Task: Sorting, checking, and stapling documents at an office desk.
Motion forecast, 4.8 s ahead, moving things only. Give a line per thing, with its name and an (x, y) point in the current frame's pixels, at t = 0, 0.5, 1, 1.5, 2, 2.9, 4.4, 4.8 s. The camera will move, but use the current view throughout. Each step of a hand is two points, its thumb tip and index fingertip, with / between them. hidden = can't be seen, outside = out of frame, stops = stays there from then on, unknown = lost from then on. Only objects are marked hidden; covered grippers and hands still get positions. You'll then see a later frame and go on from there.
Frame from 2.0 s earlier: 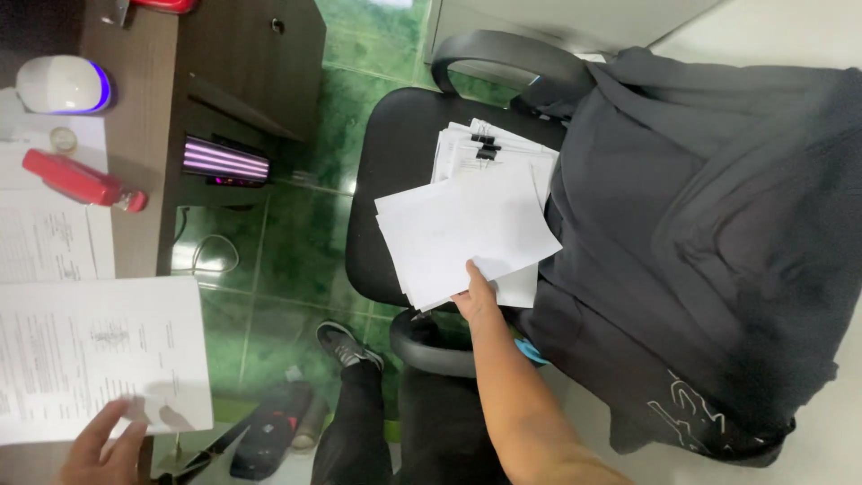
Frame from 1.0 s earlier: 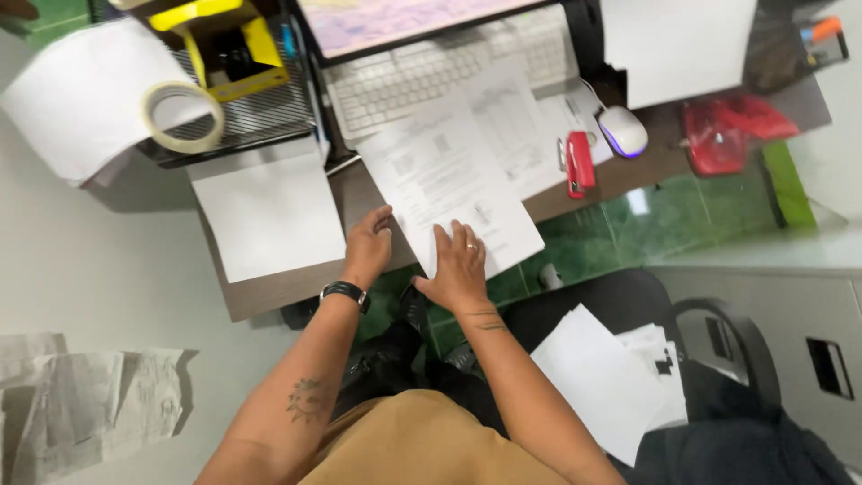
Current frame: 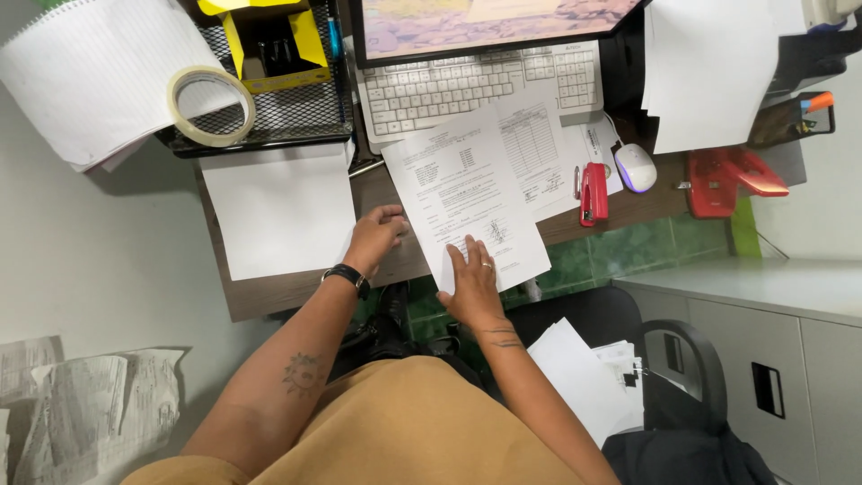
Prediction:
printed signed letter: (466, 205) (471, 190) (538, 247) (557, 208) (709, 196) (757, 68) (714, 97) (714, 97)
left hand: (406, 223)/(401, 210) (398, 221)/(395, 206) (479, 214)/(513, 247) (520, 201)/(516, 197) (549, 201)/(555, 201) (448, 275)/(467, 234) (413, 256)/(418, 257) (443, 285)/(451, 288)
right hand: (440, 295)/(451, 245) (501, 249)/(502, 241) (579, 320)/(572, 306) (584, 300)/(576, 282) (758, 269)/(772, 248) (743, 166)/(745, 164) (442, 297)/(466, 246) (444, 310)/(461, 249)

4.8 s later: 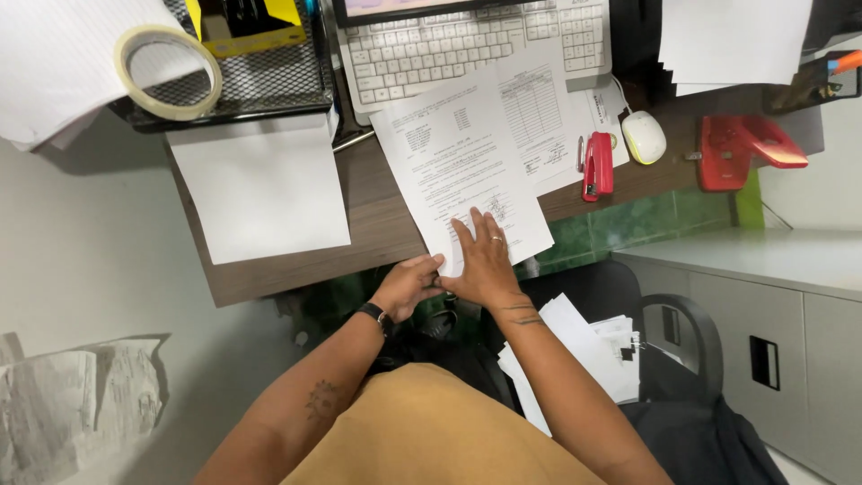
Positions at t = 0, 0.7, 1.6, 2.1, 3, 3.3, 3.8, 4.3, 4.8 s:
printed signed letter: (461, 178) (466, 188) (549, 179) (538, 290) (590, 400) (606, 390) (578, 375) stops
left hand: (439, 256)/(449, 260) (439, 253)/(446, 253) (450, 227)/(474, 251) (487, 230)/(534, 252) (615, 347)/(617, 333) (629, 356)/(631, 346) (563, 337)/(564, 323) (462, 297)/(458, 299) (429, 269)/(439, 265)
right hand: (441, 282)/(457, 219) (461, 264)/(462, 247) (575, 266)/(563, 260) (510, 388)/(505, 374) (582, 415)/(570, 395) (621, 439)/(600, 411) (584, 415)/(577, 409) (579, 366)/(589, 356) (438, 278)/(457, 239)

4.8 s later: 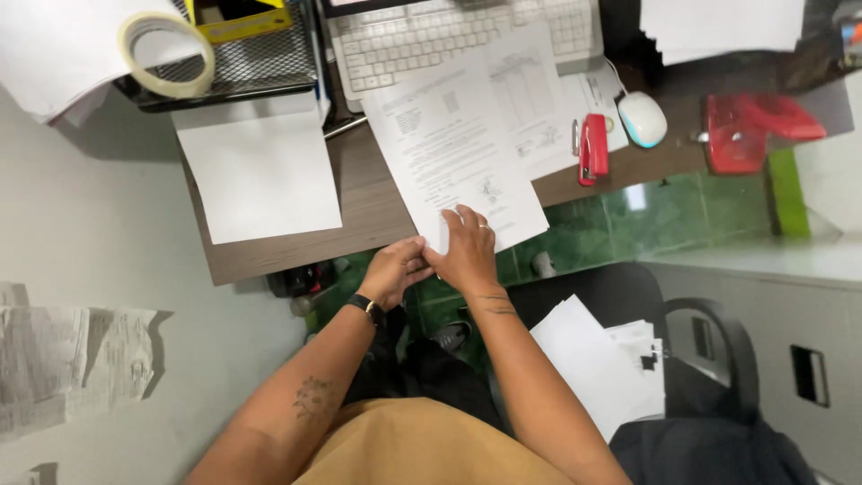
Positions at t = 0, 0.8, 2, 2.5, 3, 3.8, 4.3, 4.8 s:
printed signed letter: (453, 164) (458, 171) (627, 124) outside outside stops
printed table form: (525, 97) (525, 97) (525, 97) (525, 97) (525, 97) (525, 97) (496, 143) (504, 144)
left hand: (418, 241)/(430, 240) (427, 240)/(434, 237) (429, 246)/(434, 245) (436, 247)/(440, 251) (429, 248)/(434, 248) (423, 230)/(425, 227) (423, 220)/(415, 202) (453, 151)/(457, 153)
right hand: (426, 249)/(446, 211) (432, 262)/(452, 224) (791, 182)/(805, 161) (851, 95)/outside (834, 68)/(855, 50) (442, 226)/(427, 183) (456, 198)/(459, 188) (454, 169)/(457, 166)

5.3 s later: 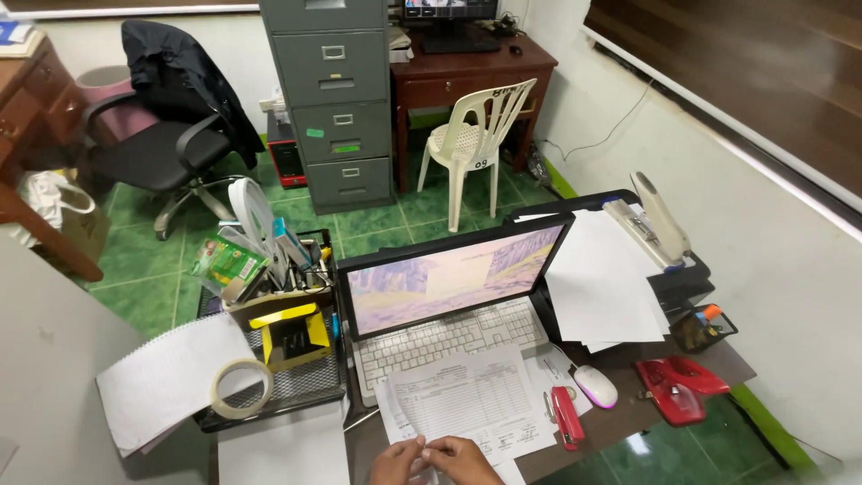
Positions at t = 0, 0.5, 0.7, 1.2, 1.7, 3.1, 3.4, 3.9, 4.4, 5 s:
printed table form: (465, 404) (460, 410) (460, 410) (447, 396) (524, 478) (657, 310) (631, 287) (614, 278) (595, 288) (595, 288)
printed table form: hidden hidden hidden hidden (463, 379) (463, 379) (463, 379) (463, 379) (463, 379) (503, 377)
left hand: (420, 437)/(421, 444) (413, 448)/(416, 450) (414, 450)/(416, 454) (400, 450)/(394, 444) (448, 449)/(430, 370) (601, 322)/(596, 319) (591, 297)/(585, 296) (477, 409)/(471, 402) (430, 477)/(424, 440) (480, 446)/(486, 404)
right hand: (426, 453)/(426, 451) (425, 456)/(422, 459) (426, 455)/(423, 458) (442, 429)/(442, 417) (611, 474)/(605, 462) (680, 396)/(669, 391) (639, 337)/(633, 335) (634, 292)/(629, 298) (507, 428)/(536, 407) (538, 412)/(524, 405)

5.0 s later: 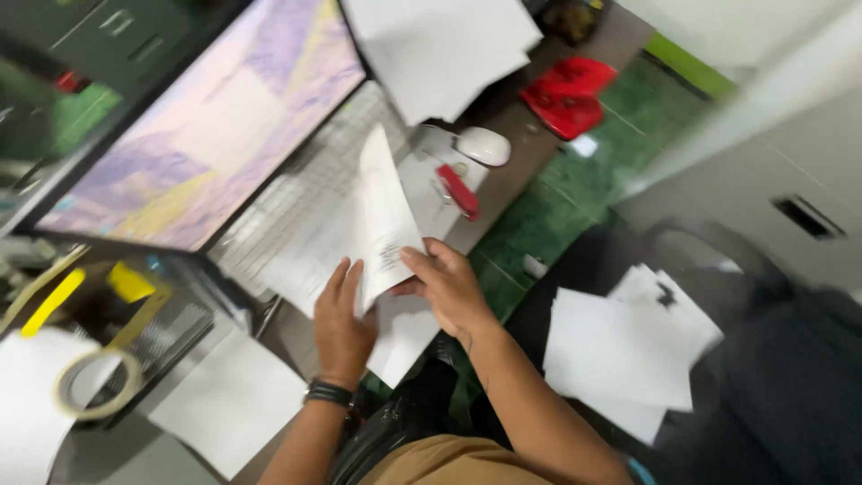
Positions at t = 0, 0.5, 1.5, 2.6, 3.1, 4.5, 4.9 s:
printed table form: (370, 222) (520, 326) (594, 358) (611, 356) (611, 356) hidden hidden
white sheet with short printed text: (397, 337) (397, 337) (397, 337) (365, 257) (374, 275) (592, 389) hidden
left hand: (370, 305)/(357, 264) (515, 335)/(505, 330) (408, 345)/(405, 330) (306, 374)/(324, 370) (326, 318)/(369, 298) (634, 346)/(626, 304) (635, 353)/(619, 342)
right hand: (406, 251)/(396, 246) (560, 365)/(545, 334) (609, 387)/(605, 381) (354, 358)/(331, 330) (428, 414)/(425, 391) (657, 416)/(660, 442) (653, 418)/(649, 431)

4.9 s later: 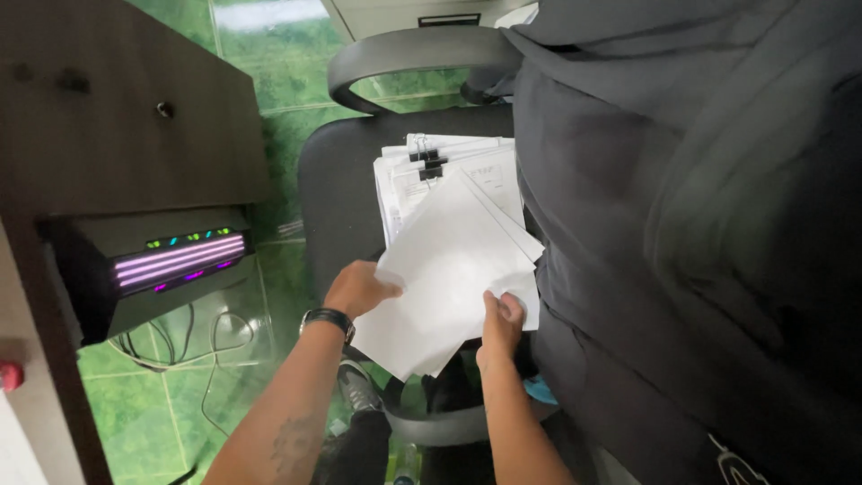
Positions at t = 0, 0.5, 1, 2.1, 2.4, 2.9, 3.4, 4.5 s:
stack of white documents: (447, 276) (416, 401) outside outside outside outside outside outside
left hand: (399, 290)/(389, 281) outside/(347, 479) outside outside outside outside outside outside
right hand: (488, 295)/(503, 295) (497, 321)/(450, 324) outside/(236, 481) outside outside outside outside outside

